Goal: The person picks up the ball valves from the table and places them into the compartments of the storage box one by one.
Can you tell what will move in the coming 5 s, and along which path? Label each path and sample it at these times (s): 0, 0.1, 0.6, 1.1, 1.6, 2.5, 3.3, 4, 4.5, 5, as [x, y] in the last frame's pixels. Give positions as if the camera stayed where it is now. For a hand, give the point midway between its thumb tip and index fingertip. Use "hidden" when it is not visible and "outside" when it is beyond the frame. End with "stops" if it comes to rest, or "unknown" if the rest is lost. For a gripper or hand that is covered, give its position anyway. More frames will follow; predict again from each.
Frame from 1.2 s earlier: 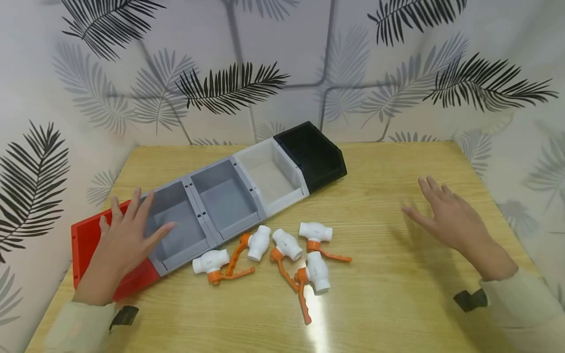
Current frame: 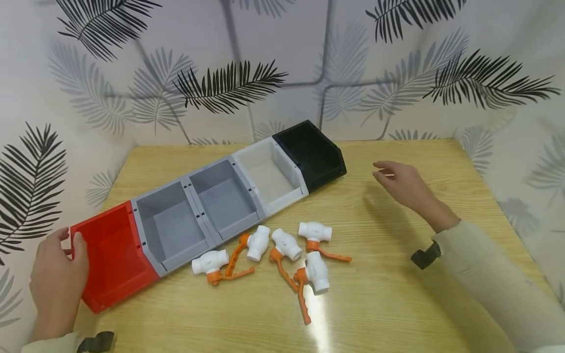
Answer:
multicolored five-compartment storage box: [225, 199] [225, 199] [225, 199] [225, 199] [227, 198] [236, 194] [251, 189] [270, 187] [285, 185] [293, 184]
left hand: [89, 230] [88, 232] [88, 236] [91, 235] [92, 230] [107, 217] [127, 199] [153, 183] [174, 172] [183, 166]
right hand: [367, 169] [362, 166] [343, 157] [338, 159] [339, 160] [352, 163] [369, 166] [392, 177] [411, 185] [419, 187]

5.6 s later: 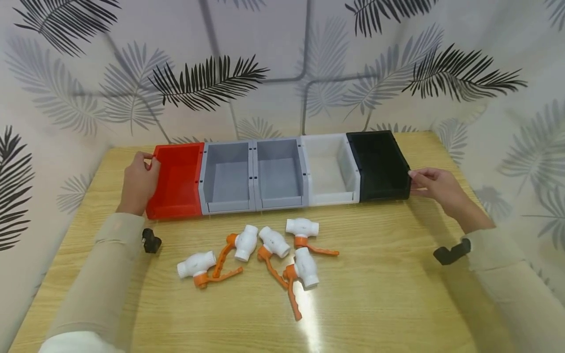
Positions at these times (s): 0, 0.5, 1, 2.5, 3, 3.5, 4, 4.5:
left hand: [166, 160] [166, 156] [167, 155] [154, 142] [153, 150] stops
right hand: [401, 176] [398, 172] [397, 170] [335, 238] [327, 245] [318, 247] [311, 247] [311, 245]

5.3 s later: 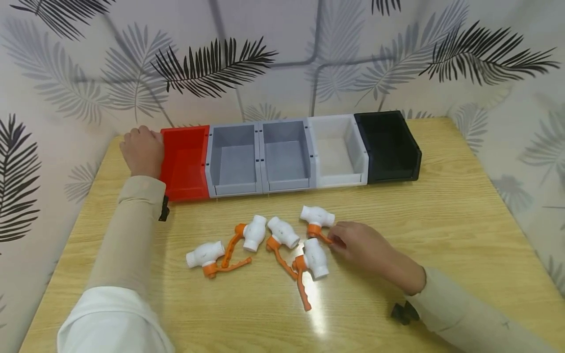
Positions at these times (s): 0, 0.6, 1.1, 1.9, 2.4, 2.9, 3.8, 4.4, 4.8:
white ball valve with orange handle: [317, 223] [321, 222] [332, 221] [361, 186] [384, 173] [396, 159] [383, 140] [376, 139] [375, 141]
right hand: [329, 239] [333, 239] [341, 239] [368, 210] [385, 198] [393, 183] [380, 162] [374, 158] [372, 159]

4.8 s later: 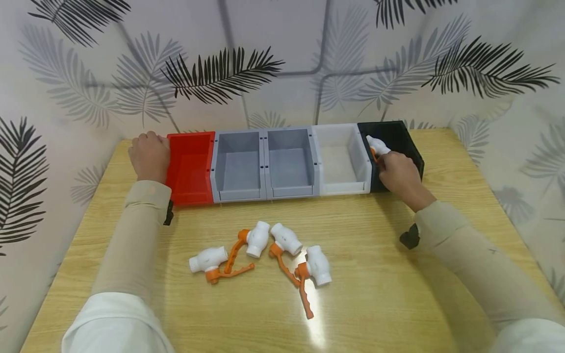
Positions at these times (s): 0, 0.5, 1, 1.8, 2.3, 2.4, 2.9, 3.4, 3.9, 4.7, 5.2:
right hand: [375, 167] [374, 167] [373, 167] [372, 168] [372, 168] [372, 168] [391, 179] [377, 228] [347, 267] [322, 294] [308, 295]

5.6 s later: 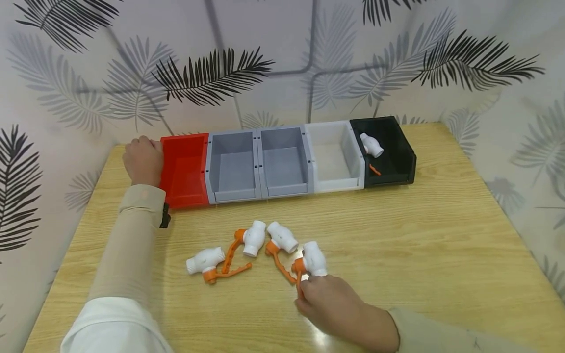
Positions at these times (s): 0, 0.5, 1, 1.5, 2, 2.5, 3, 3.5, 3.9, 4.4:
white ball valve with orange handle: [309, 264] [311, 259] [315, 258] [314, 256] [314, 252] [317, 246] [322, 235] [342, 202] [348, 179] [337, 157]
right hand: [304, 291] [318, 283] [326, 275] [324, 271] [326, 267] [336, 257] [338, 249] [353, 221] [355, 199] [340, 178]

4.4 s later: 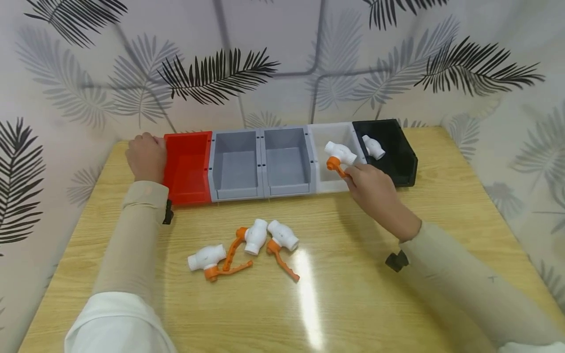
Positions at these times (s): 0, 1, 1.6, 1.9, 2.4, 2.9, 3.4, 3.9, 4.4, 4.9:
white ball valve with orange handle: [339, 158] [327, 147] [327, 150] stops
right hand: [342, 179] [324, 166] [323, 169] [323, 169] [324, 170] [323, 170] [324, 171] [324, 172] [334, 191] [295, 259]

